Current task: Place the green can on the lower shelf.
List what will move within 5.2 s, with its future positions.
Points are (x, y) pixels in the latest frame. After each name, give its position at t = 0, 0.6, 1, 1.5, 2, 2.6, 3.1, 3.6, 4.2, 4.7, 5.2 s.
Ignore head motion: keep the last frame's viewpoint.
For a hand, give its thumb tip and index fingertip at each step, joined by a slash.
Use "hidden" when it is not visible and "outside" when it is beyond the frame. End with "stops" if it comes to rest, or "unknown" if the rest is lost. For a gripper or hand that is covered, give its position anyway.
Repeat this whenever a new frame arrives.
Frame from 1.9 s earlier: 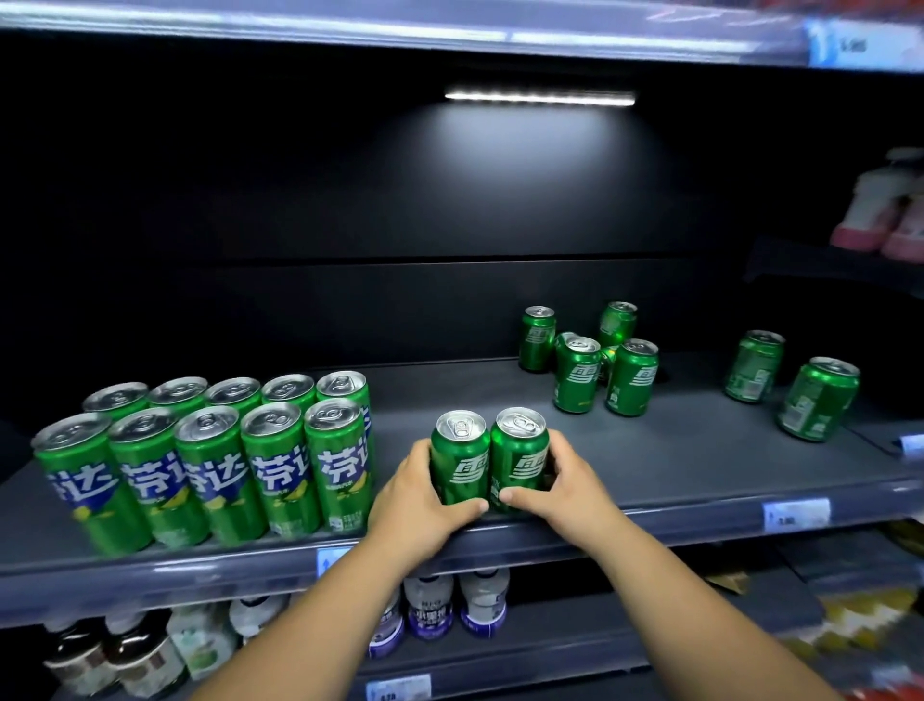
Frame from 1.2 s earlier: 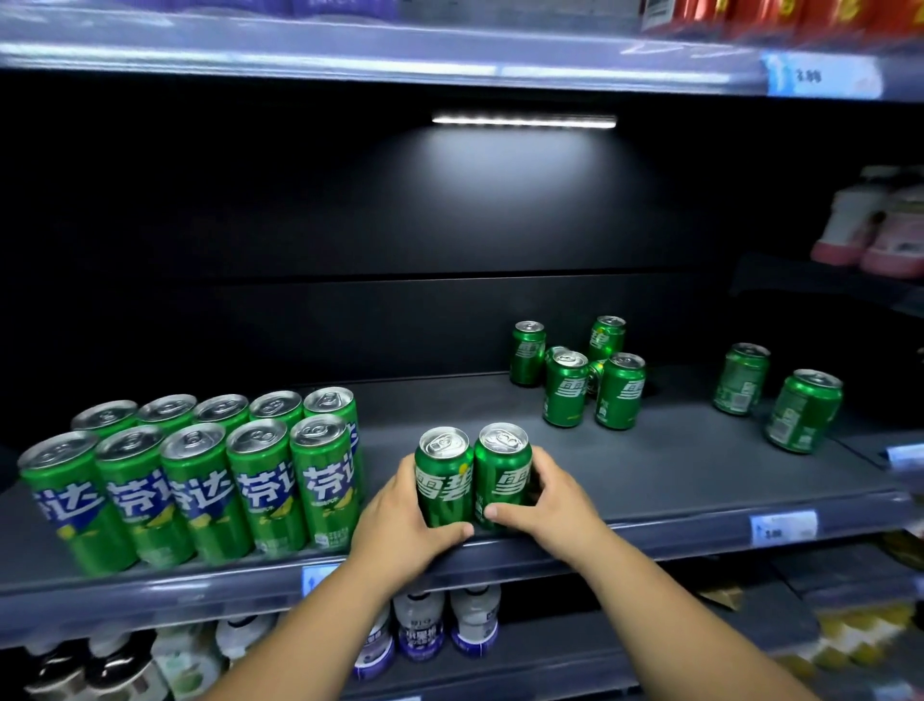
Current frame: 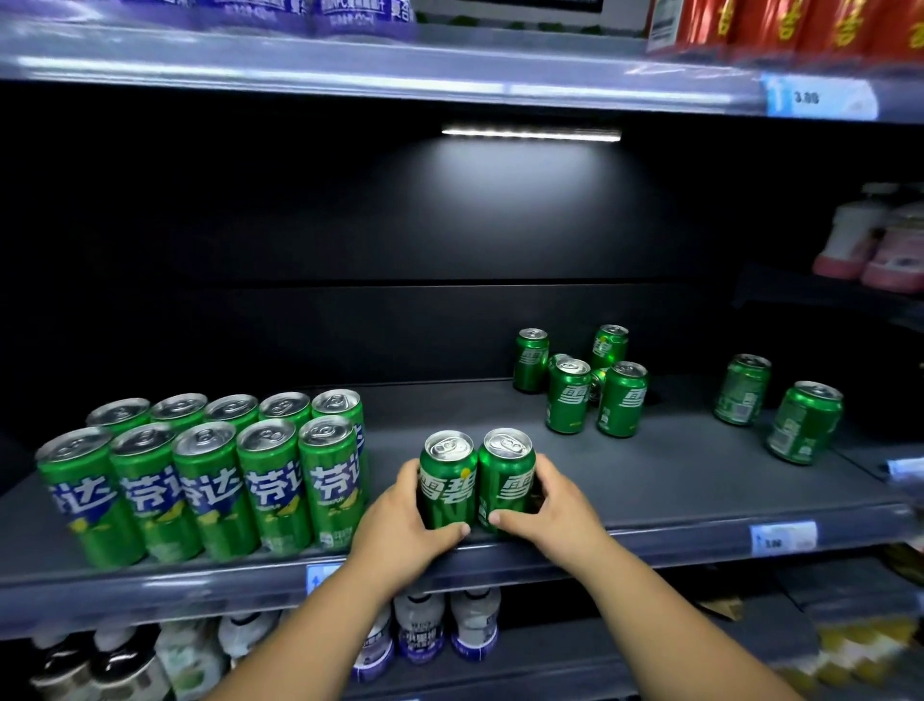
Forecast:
green Sprite can: (567, 396) (567, 396) (567, 396) (575, 396) (566, 398) (459, 422) (453, 426) stops
green Sprite can: (622, 400) (622, 400) (622, 400) (626, 398) (624, 398) (512, 419) (497, 419) (491, 421) (493, 423) (494, 424) (496, 433)
left hand: (469, 530)/(434, 467) (505, 463)/(467, 383) (583, 412)/(575, 366) (593, 394)/(580, 345) (574, 391)/(568, 351) (457, 426)/(469, 382) (460, 423)/(466, 388) (448, 418)/(460, 393) (440, 424)/(461, 405) (440, 428)/(461, 408) (503, 386)/(504, 359)
right hand: (488, 521)/(507, 467) (548, 459)/(567, 420) (627, 413)/(639, 376) (630, 393)/(631, 353) (625, 396)/(626, 361) (514, 421)/(516, 380) (495, 408)/(495, 384) (486, 410)/(483, 400) (492, 410)/(483, 407) (494, 411)/(484, 407) (540, 384)/(546, 361)

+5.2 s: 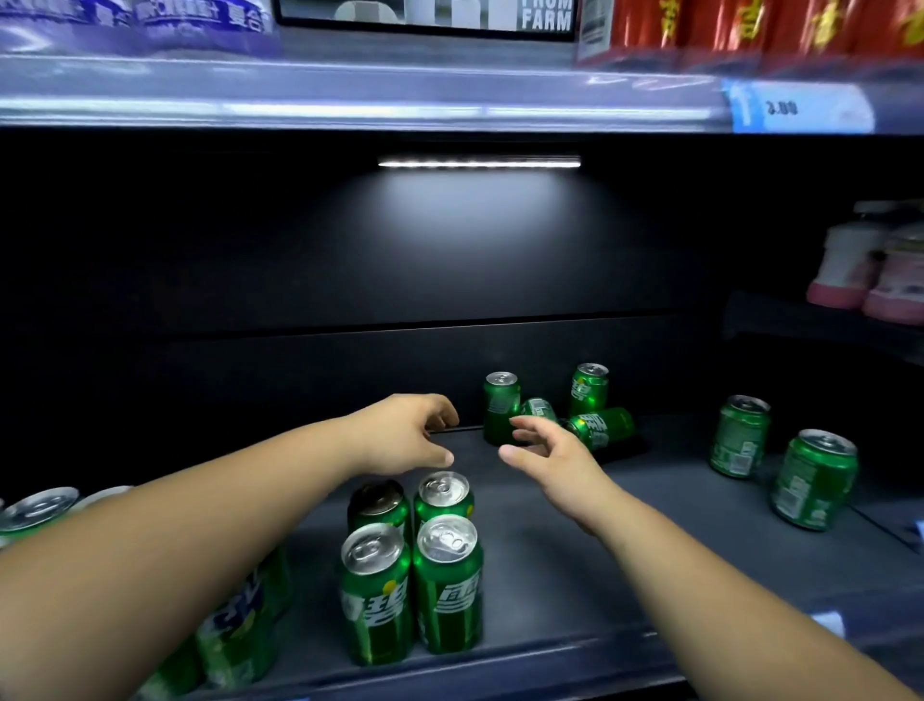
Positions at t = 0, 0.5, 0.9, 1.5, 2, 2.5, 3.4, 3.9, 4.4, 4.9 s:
green Sprite can: (501, 406) (502, 406) (493, 410) (486, 407) (494, 452) (519, 553) (495, 566) (502, 566) stops
green Sprite can: (589, 389) (589, 389) (582, 393) (565, 381) (563, 428) (582, 541) (564, 554) (563, 557) (571, 556) (572, 557)
left hand: (452, 457)/(456, 421) (515, 401)/(510, 371) (518, 401)/(508, 369) (513, 388)/(505, 359) (526, 422)/(517, 384) (554, 540)/(542, 483) (526, 569)/(535, 496) (545, 580)/(532, 505) (537, 579)/(524, 491) (549, 577)/(518, 497)
right hand: (498, 450)/(507, 419) (581, 405)/(595, 385) (586, 400)/(598, 366) (571, 379)/(580, 341) (576, 421)/(571, 368) (606, 551)/(585, 478) (597, 560)/(565, 492) (588, 572)/(558, 494) (583, 582)/(583, 498) (584, 548)/(577, 516)

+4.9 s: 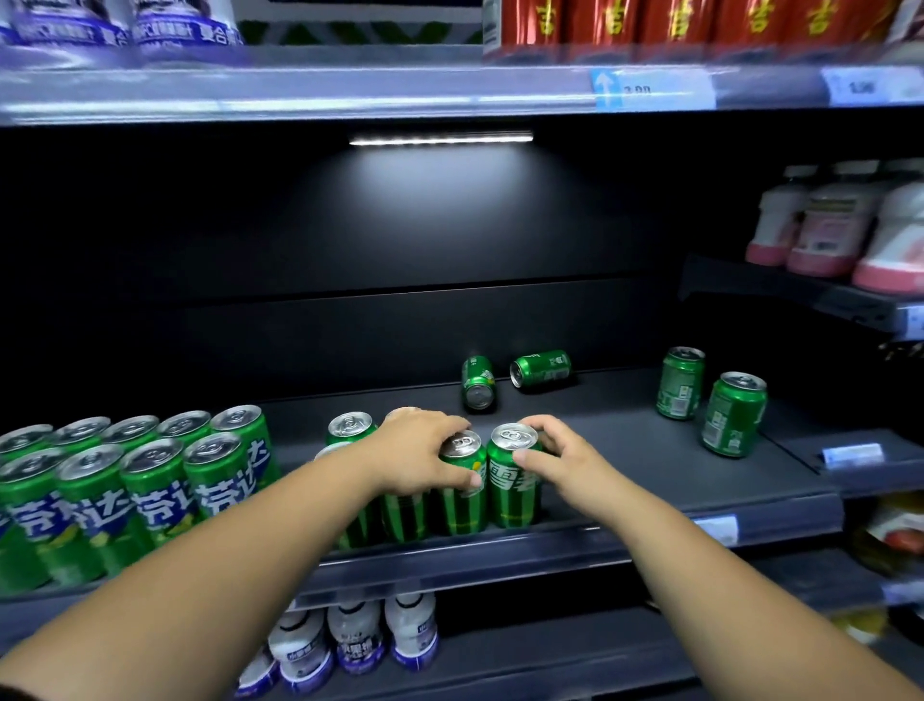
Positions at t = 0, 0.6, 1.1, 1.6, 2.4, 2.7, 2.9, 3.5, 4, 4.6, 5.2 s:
green Sprite can: (478, 382) (478, 382) (483, 378) (481, 379) (485, 390) (484, 389) (484, 389) (482, 391) (472, 419) (465, 424) (456, 423)
green Sprite can: (540, 369) (540, 369) (536, 367) (531, 368) (526, 376) (527, 375) (526, 374) (527, 377) (518, 412) (509, 420) (498, 419)
left hand: (480, 478)/(468, 426) (483, 399)/(471, 378) (503, 381)/(478, 356) (495, 383)/(482, 358) (493, 372)/(489, 351) (488, 372)/(487, 349) (489, 371)/(489, 348) (487, 373)/(485, 349) (482, 407)/(479, 377) (473, 410)/(470, 404) (462, 415)/(463, 402)
right hand: (510, 457)/(511, 436) (546, 384)/(554, 363) (528, 378)/(531, 344) (521, 380)/(522, 348) (534, 375)/(521, 340) (527, 373)/(520, 335) (526, 371)/(522, 330) (524, 367)/(518, 335) (526, 403)/(506, 370) (511, 413)/(505, 399) (496, 408)/(489, 396)

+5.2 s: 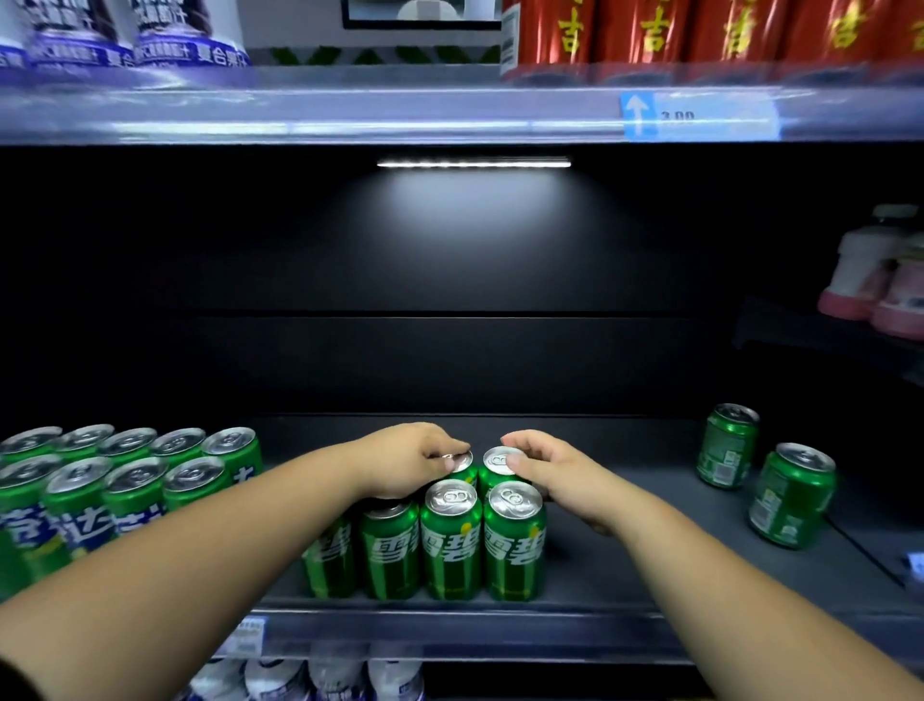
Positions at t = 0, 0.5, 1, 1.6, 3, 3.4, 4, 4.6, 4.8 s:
green Sprite can: (726, 445) (726, 445) (726, 445) (726, 445) (726, 445) (725, 447) (725, 457) (615, 494) (571, 508)
green Sprite can: (791, 494) (791, 494) (791, 494) (791, 494) (778, 496) (774, 497) (784, 492) (679, 509) (628, 526)
left hand: (462, 462)/(468, 446) (409, 519)/(405, 442) (398, 540)/(404, 448) (470, 571)/(471, 448) (723, 481)/(716, 438) (747, 461)/(738, 410) (763, 450)/(744, 411) (611, 491)/(642, 454) (547, 478)/(595, 471)
right hand: (500, 459)/(497, 443) (480, 571)/(507, 434) (482, 561)/(517, 437) (462, 549)/(506, 424) (799, 506)/(816, 461) (800, 496)/(809, 431) (831, 503)/(814, 445) (713, 523)/(711, 473) (658, 542)/(653, 490)

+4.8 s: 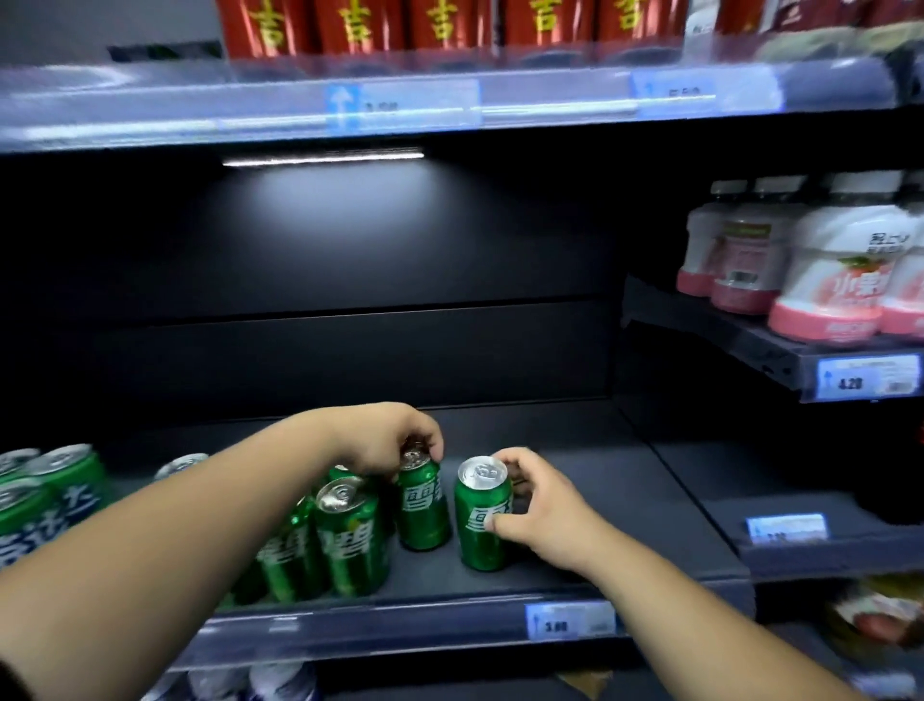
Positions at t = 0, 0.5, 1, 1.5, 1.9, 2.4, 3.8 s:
green Sprite can: (420, 500) (413, 497) (408, 472) (400, 465) stops
green Sprite can: (484, 513) (451, 528) (400, 539) (403, 535) (396, 535) (401, 534) (397, 546)
left hand: (388, 473)/(435, 462) (412, 474)/(436, 443) (404, 455)/(410, 449) (386, 553)/(408, 445) (392, 551)/(405, 444) (391, 553)/(408, 443) (289, 553)/(310, 451)
right hand: (493, 527)/(490, 477) (459, 551)/(469, 482) (400, 566)/(425, 498) (371, 573)/(430, 458) (362, 566)/(425, 459) (364, 572)/(423, 466) (340, 517)/(380, 434)

